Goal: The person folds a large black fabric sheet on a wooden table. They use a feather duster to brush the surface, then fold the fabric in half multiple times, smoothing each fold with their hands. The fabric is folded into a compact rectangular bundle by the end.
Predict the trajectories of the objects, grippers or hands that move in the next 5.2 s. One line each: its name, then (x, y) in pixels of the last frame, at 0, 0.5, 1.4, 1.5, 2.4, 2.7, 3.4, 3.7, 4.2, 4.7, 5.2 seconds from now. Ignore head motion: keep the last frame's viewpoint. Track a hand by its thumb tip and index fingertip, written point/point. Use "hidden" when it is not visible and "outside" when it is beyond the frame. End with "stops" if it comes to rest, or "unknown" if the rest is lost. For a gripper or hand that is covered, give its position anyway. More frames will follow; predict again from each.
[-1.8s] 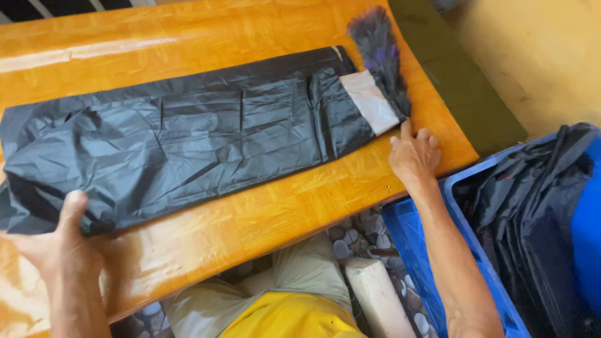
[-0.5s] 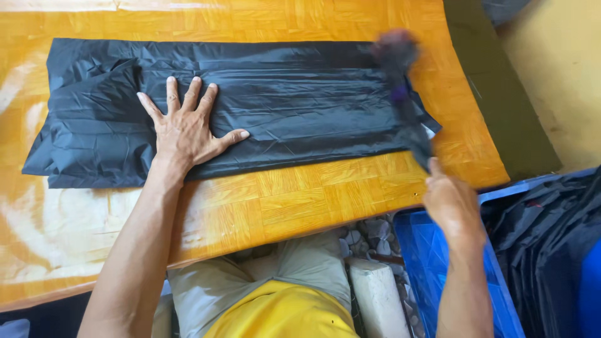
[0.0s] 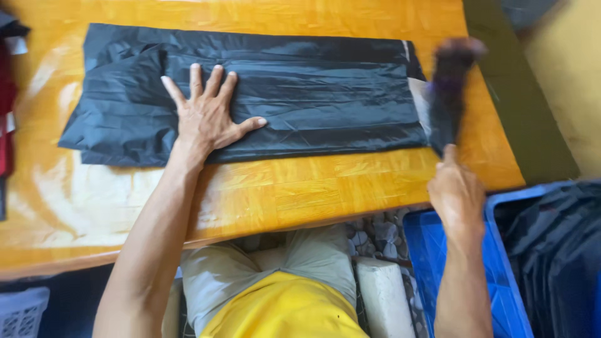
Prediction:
black fabric garment with silver stripe: (249, 96) (249, 96) (249, 96) (249, 96) (263, 100) (263, 94) outside (254, 74) (255, 107) stops
feather duster with green handle: (447, 105) (218, 93) (452, 99) (464, 107) (481, 80) (481, 80) (481, 80) (481, 80) (481, 99) (326, 107) (181, 132)
left hand: (265, 121)/(234, 75) (156, 119)/(131, 99) (177, 106)/(125, 66) (195, 94)/(160, 52) (195, 88)/(194, 58) (196, 97)/(185, 31) unknown
right hand: (443, 168)/(449, 148) (295, 158)/(282, 130) (446, 166)/(456, 147) (443, 166)/(456, 145) (369, 92)/(371, 61) (364, 96)/(364, 24) (400, 15)/(423, 13) (394, 88)/(394, 97) (459, 165)/(478, 140) (377, 177)/(364, 146) (276, 157)/(249, 138)

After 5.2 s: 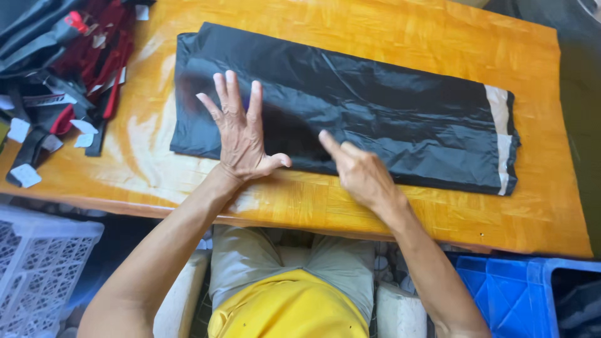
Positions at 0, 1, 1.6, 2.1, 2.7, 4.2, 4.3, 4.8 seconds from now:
black fabric garment with silver stripe: (343, 115) (343, 115) (344, 111) (344, 100) (334, 101) (317, 140) (326, 137) (332, 134)
feather duster with green handle: (272, 117) (558, 158) (555, 170) stops
left hand: (291, 165)/(257, 88) (296, 174)/(299, 131) (257, 150)/(282, 127) (248, 115)/(266, 99) (256, 139)/(274, 112) (250, 87)/(254, 61) (259, 87)/(274, 32) (318, 156)/(298, 111)
right hand: (341, 161)/(322, 137) (531, 214)/(555, 205) (397, 151)/(391, 142) (419, 148)/(390, 134) (395, 141)/(387, 132) (388, 113)/(389, 80) (376, 112)/(393, 68) (360, 164)/(373, 129)

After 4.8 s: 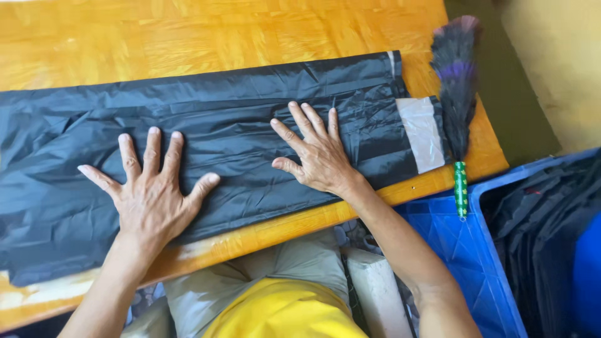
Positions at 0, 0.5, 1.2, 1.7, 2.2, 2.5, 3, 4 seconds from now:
left hand: (216, 179)/(175, 133) (140, 160)/(66, 129) (222, 156)/(202, 108) (231, 158)/(215, 110) (241, 151)/(221, 98) (238, 138)/(220, 97) (237, 137)/(221, 96) (251, 217)/(233, 192)
right hand: (273, 163)/(273, 121) (274, 162)/(272, 119) (243, 160)/(246, 112) (320, 123)/(342, 91) (326, 85)/(345, 57) (329, 84)/(350, 56) (407, 93)/(427, 75) (300, 177)/(298, 179)

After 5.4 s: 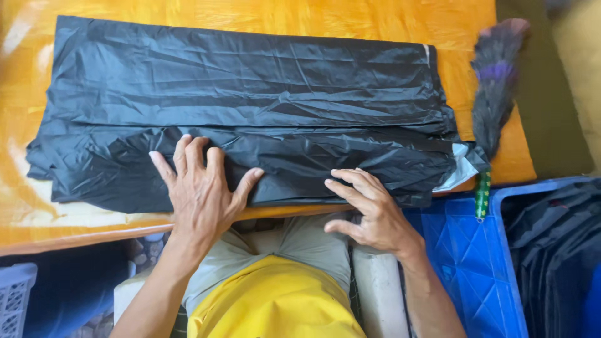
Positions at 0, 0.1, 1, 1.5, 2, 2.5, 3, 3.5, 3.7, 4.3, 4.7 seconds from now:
feather duster with green handle: (492, 101) (492, 101) (540, 90) (300, 93) (391, 105) (261, 105) (149, 155) (469, 130) (374, 133) (345, 153) (331, 163)
left hand: (258, 168)/(219, 167) (263, 171)/(220, 165) (265, 178)/(230, 129) (271, 179)/(222, 121) (271, 180)/(223, 122) (265, 178)/(217, 122) (257, 181)/(223, 125) (267, 180)/(220, 123) (253, 155)/(223, 128) (235, 136)/(225, 118) (203, 147)/(145, 111)
right hand: (333, 210)/(336, 177) (391, 187)/(395, 159) (474, 193)/(504, 164) (342, 192)/(336, 157) (407, 205)/(406, 170) (311, 204)/(299, 175) (266, 210)/(239, 185) (435, 240)/(453, 212) (390, 240)/(399, 213) (371, 252)/(372, 229) (373, 259)/(366, 230)

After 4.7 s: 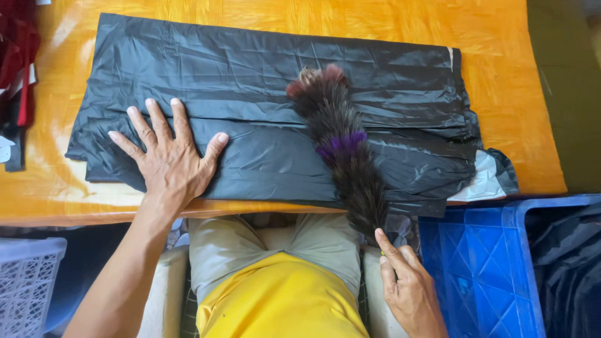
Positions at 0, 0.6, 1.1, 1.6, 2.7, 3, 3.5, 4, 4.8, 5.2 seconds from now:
feather duster with green handle: (347, 161) (347, 162) (379, 159) (308, 123) (209, 137) (319, 125) (356, 134) (600, 137) (303, 89) (204, 54)
left hand: (224, 137)/(174, 100) (250, 109)/(258, 114) (243, 57)/(255, 47) (245, 49)/(263, 48) (237, 35)/(254, 40) (227, 49)/(250, 50) (232, 50)/(255, 49) (240, 82)/(251, 88) (280, 153)/(258, 128) (279, 159)/(256, 133)
right hand: (384, 261)/(379, 231) (385, 260)/(380, 231) (404, 271)/(407, 247) (365, 211)/(359, 181) (306, 183)/(286, 161) (431, 176)/(408, 156) (450, 213)/(440, 188) (556, 224)/(570, 201) (372, 170)/(361, 144) (291, 122)/(270, 104)

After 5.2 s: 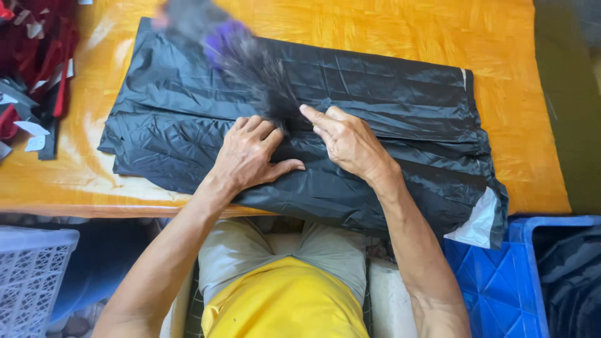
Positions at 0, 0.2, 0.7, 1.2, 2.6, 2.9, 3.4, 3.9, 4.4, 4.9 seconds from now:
black fabric garment with silver stripe: (300, 131) (300, 131) (300, 131) (300, 131) (302, 116) (294, 111) stops
feather duster with green handle: (242, 61) (207, 89) (319, 59) (532, 91) (529, 102) stops
left hand: (302, 164)/(282, 138) (303, 163)/(283, 137) (304, 163)/(290, 128) (305, 161)/(290, 128) (270, 121)/(267, 99) (269, 94)/(279, 43) (298, 110)/(282, 69) (286, 100)/(265, 60) (240, 89)/(213, 50) (217, 77)/(210, 51)
right hand: (316, 129)/(298, 111) (308, 122)/(289, 107) (373, 133)/(367, 111) (525, 160)/(527, 149) (401, 152)/(411, 137) (390, 136)/(408, 113) (394, 126)/(416, 99) (313, 126)/(327, 87) (315, 125)/(329, 86) (209, 89)/(215, 48)

